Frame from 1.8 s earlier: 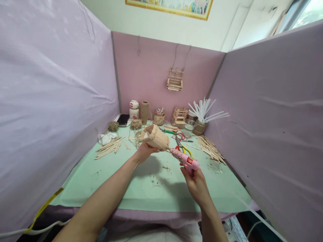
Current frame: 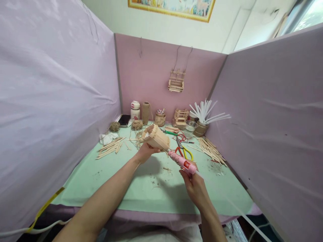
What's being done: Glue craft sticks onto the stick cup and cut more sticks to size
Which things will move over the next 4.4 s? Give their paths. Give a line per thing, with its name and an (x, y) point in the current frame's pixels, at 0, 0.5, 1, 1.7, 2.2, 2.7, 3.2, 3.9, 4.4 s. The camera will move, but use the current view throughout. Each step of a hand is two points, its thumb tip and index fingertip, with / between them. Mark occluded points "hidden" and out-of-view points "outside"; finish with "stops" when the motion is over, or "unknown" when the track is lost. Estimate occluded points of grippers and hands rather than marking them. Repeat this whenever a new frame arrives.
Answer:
pink hot glue gun: (185, 164) (186, 164) (187, 163) (188, 162) (190, 162) (202, 159) (203, 166) stops
right hand: (182, 169)/(181, 161) (183, 169)/(182, 163) (184, 169)/(183, 162) (185, 168)/(183, 159) (185, 168)/(183, 158) (197, 160)/(200, 166) (178, 156)/(181, 151) (174, 146)/(172, 148) (173, 146)/(172, 149)

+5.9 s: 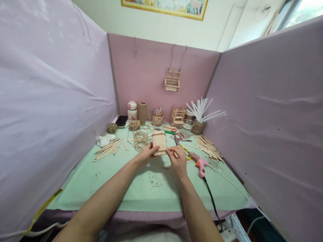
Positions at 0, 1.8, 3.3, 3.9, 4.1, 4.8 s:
right hand: (167, 149)/(167, 152) (176, 146)/(173, 143) (164, 153)/(164, 146) (161, 155)/(163, 147) (160, 155)/(163, 147) (165, 151)/(163, 147)

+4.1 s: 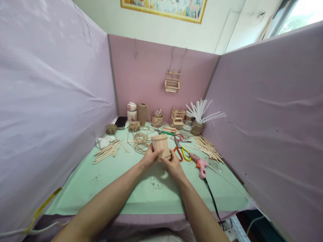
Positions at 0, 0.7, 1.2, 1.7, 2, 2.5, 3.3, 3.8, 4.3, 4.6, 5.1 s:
craft stick cup with twine trim: (161, 147) (159, 145) (157, 145) (158, 147) (168, 140) (164, 140) (162, 139) stops
left hand: (163, 148)/(160, 142) (160, 146)/(161, 141) (154, 145)/(162, 144) (157, 147)/(162, 146) (164, 152)/(162, 138) (165, 154)/(163, 139) (165, 153)/(158, 140) (165, 152)/(157, 139) (165, 153)/(158, 141) (165, 153)/(158, 140) (163, 150)/(158, 140)
right hand: (161, 157)/(164, 149) (167, 152)/(164, 148) (168, 151)/(164, 150) (166, 154)/(163, 152) (168, 151)/(172, 146) (167, 153)/(171, 145) (168, 154)/(168, 154) (168, 153)/(167, 157) (167, 155)/(167, 157) (166, 155)/(166, 156) (167, 154)/(165, 152)

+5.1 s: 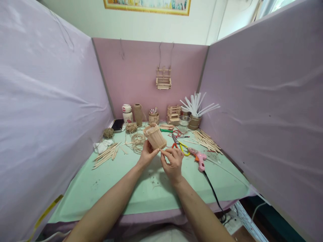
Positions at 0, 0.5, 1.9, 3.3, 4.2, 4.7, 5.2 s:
craft stick cup with twine trim: (155, 137) (143, 132) (142, 131) (140, 133) (144, 135) (145, 135) (147, 136)
pink hot glue gun: (199, 158) (199, 158) (202, 150) (202, 156) stops
red and yellow scissors: (178, 144) (178, 144) (178, 144) (165, 144) (160, 150) (161, 151) (173, 146)
left hand: (159, 148)/(154, 139) (149, 139)/(145, 136) (148, 138)/(145, 136) (150, 142)/(146, 133) (150, 142)/(150, 138) (150, 142)/(151, 138) (152, 146)/(151, 136)
right hand: (163, 152)/(161, 150) (175, 153)/(178, 149) (198, 152)/(203, 152) (167, 149)/(170, 146) (163, 155)/(166, 150) (162, 157)/(166, 154) (177, 147)/(179, 149)

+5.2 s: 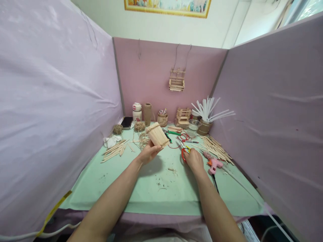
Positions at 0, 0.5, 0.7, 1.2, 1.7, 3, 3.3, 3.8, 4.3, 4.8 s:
craft stick cup with twine trim: (157, 136) (162, 137) (164, 138) (164, 138) (166, 137) (160, 133) (160, 134) (158, 137) (161, 139) (164, 148)
pink hot glue gun: (214, 163) (214, 163) (214, 163) (214, 163) (214, 163) (215, 163) (214, 162) (205, 152) (191, 150) (187, 148)
red and yellow scissors: (184, 149) (194, 156) stops
left hand: (162, 146)/(161, 136) (165, 147)/(165, 138) (167, 148)/(166, 140) (167, 147)/(164, 139) (168, 148)/(167, 141) (162, 143)/(160, 136) (164, 145)/(162, 137) (161, 141)/(162, 138) (172, 154)/(169, 143) (175, 160)/(169, 144)
right hand: (185, 150)/(187, 152) (175, 147)/(172, 144) (171, 147)/(168, 146) (171, 148)/(167, 148) (172, 154)/(167, 148) (212, 161)/(216, 171) (210, 165)/(213, 168) (200, 156)/(200, 162) (181, 152)/(182, 154) (176, 152)/(178, 153)

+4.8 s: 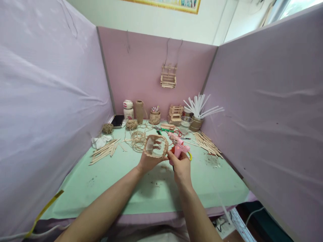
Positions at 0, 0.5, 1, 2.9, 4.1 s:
craft stick cup with twine trim: (156, 147) (155, 146) (155, 143) (155, 139) (154, 137)
pink hot glue gun: (179, 146) (180, 147) (180, 148) hidden (176, 164)
left hand: (168, 158)/(161, 142) (168, 157)/(161, 141) (166, 156)/(161, 142) (156, 142)/(160, 139) (160, 149)/(158, 134)

